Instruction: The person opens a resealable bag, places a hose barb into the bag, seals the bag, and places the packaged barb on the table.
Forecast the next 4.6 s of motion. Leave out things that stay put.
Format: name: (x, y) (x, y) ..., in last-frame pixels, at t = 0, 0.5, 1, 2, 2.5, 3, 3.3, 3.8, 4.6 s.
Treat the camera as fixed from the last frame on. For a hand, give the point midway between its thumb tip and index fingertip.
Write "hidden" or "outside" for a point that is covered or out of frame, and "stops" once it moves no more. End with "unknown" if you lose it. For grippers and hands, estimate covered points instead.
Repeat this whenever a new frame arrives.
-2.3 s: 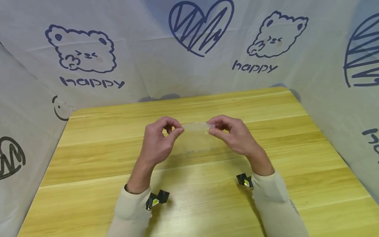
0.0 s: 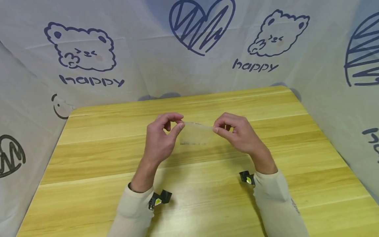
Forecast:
clear resealable plastic bag: (197, 134) (196, 137) (199, 140) (198, 141) (199, 143) (199, 143) (198, 141) (201, 143) (203, 140)
left hand: (183, 121) (185, 122) (187, 125) (190, 127) (191, 129) (186, 129) stops
right hand: (211, 129) (208, 131) (210, 131) (200, 133) (197, 133) (205, 134) (210, 137) (212, 136) (220, 132)

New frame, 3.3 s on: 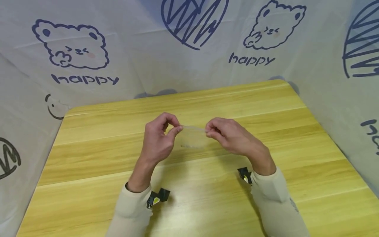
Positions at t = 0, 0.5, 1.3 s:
right hand: (206, 134) (208, 132) (216, 128)

